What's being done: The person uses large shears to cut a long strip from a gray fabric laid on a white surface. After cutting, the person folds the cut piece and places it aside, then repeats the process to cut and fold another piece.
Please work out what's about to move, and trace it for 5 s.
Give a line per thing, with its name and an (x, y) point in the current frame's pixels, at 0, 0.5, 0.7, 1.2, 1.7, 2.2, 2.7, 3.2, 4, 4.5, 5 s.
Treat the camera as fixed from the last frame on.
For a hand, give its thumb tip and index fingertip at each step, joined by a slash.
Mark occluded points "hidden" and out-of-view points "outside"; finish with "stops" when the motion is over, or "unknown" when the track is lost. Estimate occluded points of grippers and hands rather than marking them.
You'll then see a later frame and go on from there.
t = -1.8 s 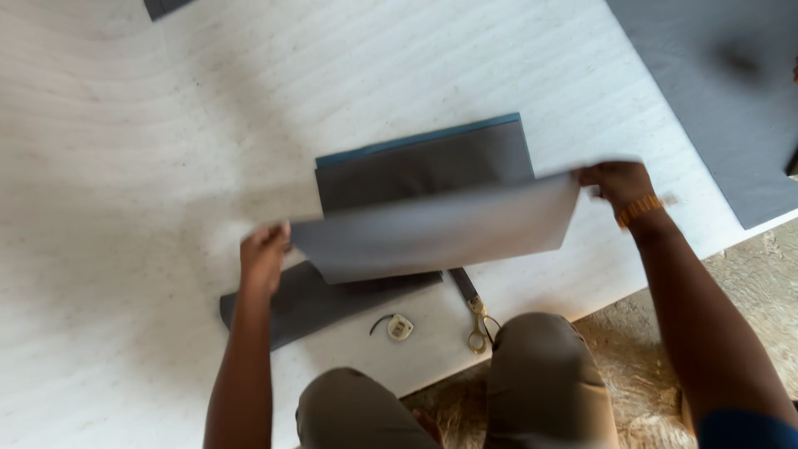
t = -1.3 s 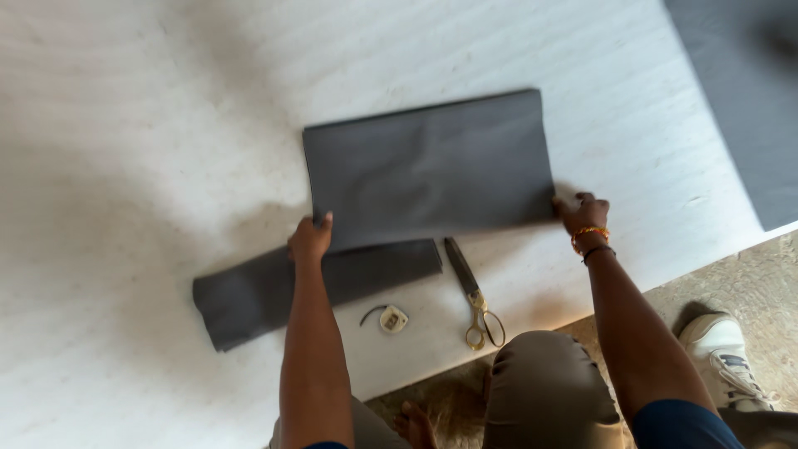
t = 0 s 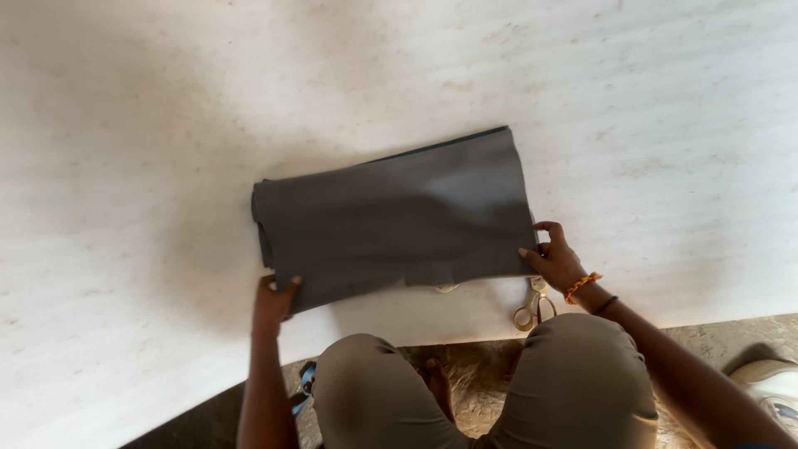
gray fabric piece with teal backing: (399, 222) (398, 243) (399, 248) (396, 192) (391, 191) (387, 225) (388, 225) (394, 213) (395, 228) (410, 206) (410, 206)
left hand: (294, 275)/(272, 274) (281, 309)/(261, 301) (291, 297)/(284, 299) (281, 217)/(257, 219) (259, 203)/(249, 213) (284, 241)/(257, 232) (313, 231)/(304, 222) (319, 207)/(314, 170) (348, 222)/(337, 190) (384, 229)/(366, 192) (430, 187)/(404, 152)
right hand: (524, 252)/(540, 228) (537, 291)/(530, 283) (523, 288)/(517, 282) (533, 170)/(536, 167) (509, 169)/(518, 168) (507, 215)/(527, 203) (506, 204)/(514, 192) (485, 190)/(510, 141) (511, 231)/(537, 206) (659, 305)/(671, 300) (721, 350)/(722, 356)

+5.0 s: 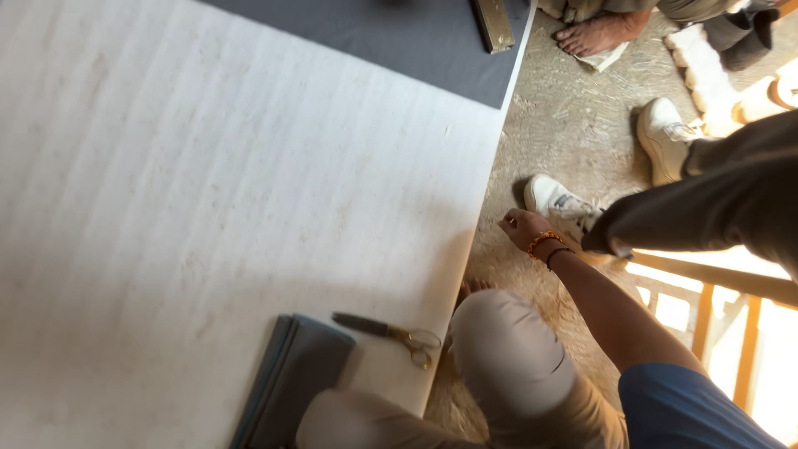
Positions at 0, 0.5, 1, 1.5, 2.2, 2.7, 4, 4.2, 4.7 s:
gray fabric sheet with teal backing: (387, 35) (364, 6) outside (327, 27) (331, 63) (344, 100) (348, 111) (353, 111) (331, 135)
long wooden straightedge: (493, 22) (493, 22) (493, 22) (493, 22) outside outside stops
left hand: (261, 401)/(221, 410) (310, 307)/(290, 303) (413, 215)/(402, 212) (389, 191)/(387, 196) (377, 226)/(377, 236) (338, 312)/(335, 321) (257, 174)/(230, 155) (264, 200)/(254, 186) (54, 156)/(17, 137)
right hand: (500, 223)/(507, 221) (477, 113)/(483, 99) (457, 121)/(447, 122) (422, 130)/(428, 119) (476, 90)/(491, 70) (492, 214)/(492, 218) (419, 60)/(427, 72) (443, 76)/(450, 76) unknown

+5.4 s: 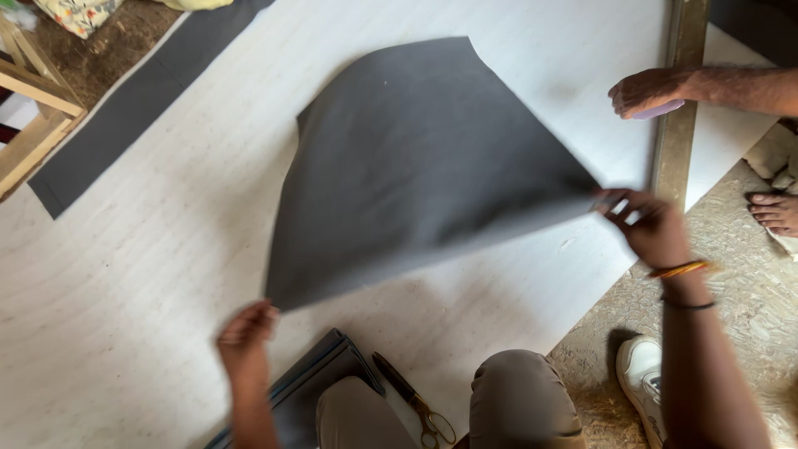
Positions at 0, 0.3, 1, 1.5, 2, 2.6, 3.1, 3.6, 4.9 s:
gray fabric sheet with teal backing: (418, 168) (412, 205) (419, 209) (411, 213) (376, 156) (405, 263) (413, 268) (411, 272) (281, 92)
left hand: (270, 313)/(263, 302) (354, 332)/(341, 326) (359, 343)/(356, 347) (338, 344)/(338, 352) (157, 258)/(147, 247) (326, 401)/(321, 396) (336, 423)/(339, 417) (342, 433)/(343, 426) (22, 228)/outside
right hand: (602, 210)/(601, 201) (549, 262)/(549, 252) (567, 257)/(569, 255) (581, 215)/(579, 213) (608, 14)/(608, 21) (622, 275)/(625, 266) (554, 331)/(567, 337) (573, 352)/(575, 348) outside

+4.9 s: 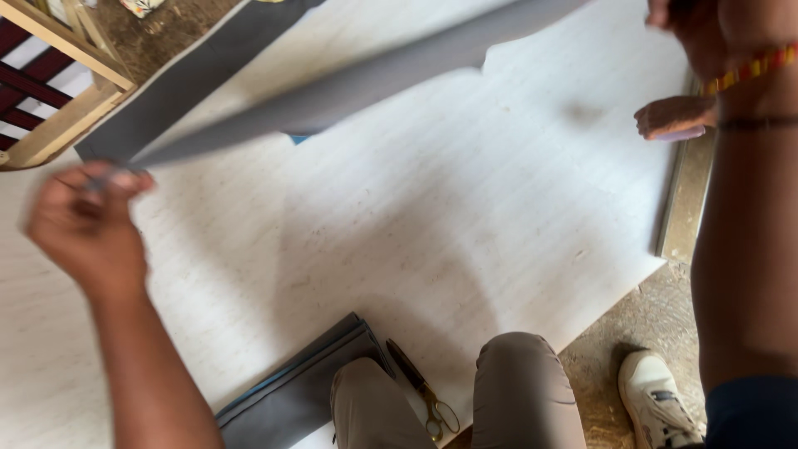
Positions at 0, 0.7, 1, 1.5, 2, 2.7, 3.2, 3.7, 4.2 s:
gray fabric sheet with teal backing: (368, 85) (459, 239) (458, 217) (448, 192) (448, 200) (451, 226) (450, 229) (278, 349) (304, 398)
left hand: (126, 178)/(109, 177) (381, 361)/(381, 359) (357, 289)/(355, 288) (392, 246)/(368, 236) (367, 264)/(366, 271) (340, 244)/(336, 246) (364, 258)/(356, 260) (167, 448)/outside outside
right hand: outside (602, 294)/(603, 299) (609, 222)/(605, 226) (552, 208)/(561, 212) (552, 215)/(556, 223) (576, 195)/(579, 192) (551, 230)/(545, 220) (408, 298)/(401, 294) (392, 354)/(386, 330)

